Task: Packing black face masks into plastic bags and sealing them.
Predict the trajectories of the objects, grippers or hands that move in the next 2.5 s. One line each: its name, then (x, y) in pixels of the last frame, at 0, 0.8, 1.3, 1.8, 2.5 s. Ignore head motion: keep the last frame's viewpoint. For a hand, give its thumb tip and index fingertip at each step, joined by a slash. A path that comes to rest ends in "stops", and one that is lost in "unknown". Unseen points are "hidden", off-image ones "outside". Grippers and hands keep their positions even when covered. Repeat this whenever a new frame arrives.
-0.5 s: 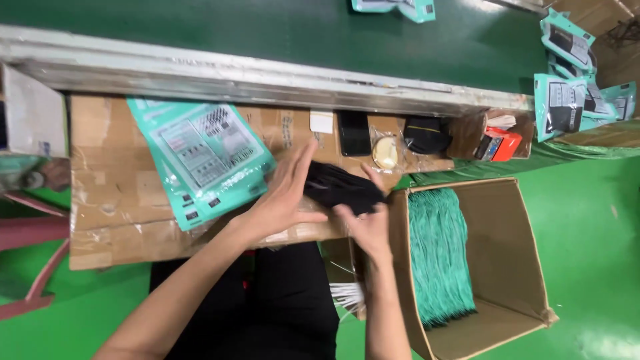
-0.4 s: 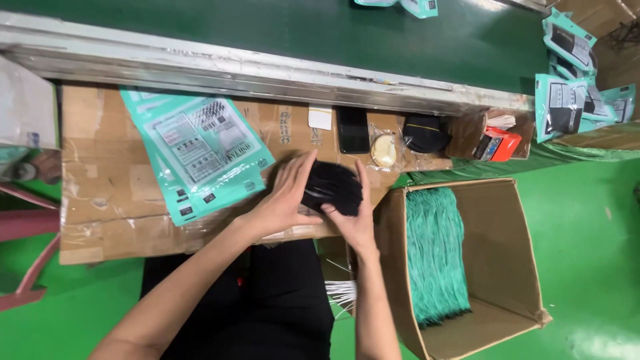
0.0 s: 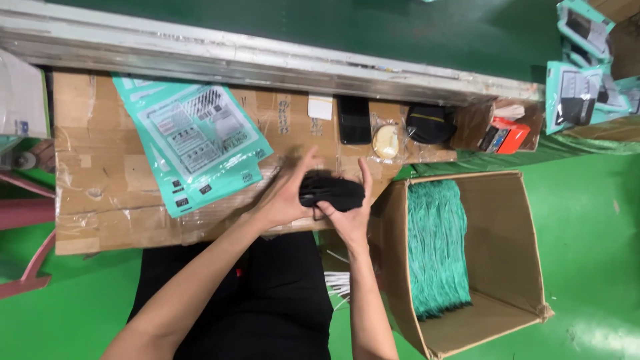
stack of black face masks: (332, 192) (265, 168) (258, 176) (269, 191) (277, 141)
teal plastic bag with clear window: (203, 137) (203, 137) (199, 141) (243, 130) (268, 136)
left hand: (322, 211)/(313, 145) (229, 171)/(230, 158) (225, 161)/(227, 157) (228, 180)/(204, 158) (302, 234)/(303, 236)
right hand: (318, 203)/(360, 162) (296, 159)/(297, 143) (274, 161)/(272, 148) (286, 173)/(295, 160) (307, 181)/(307, 177)

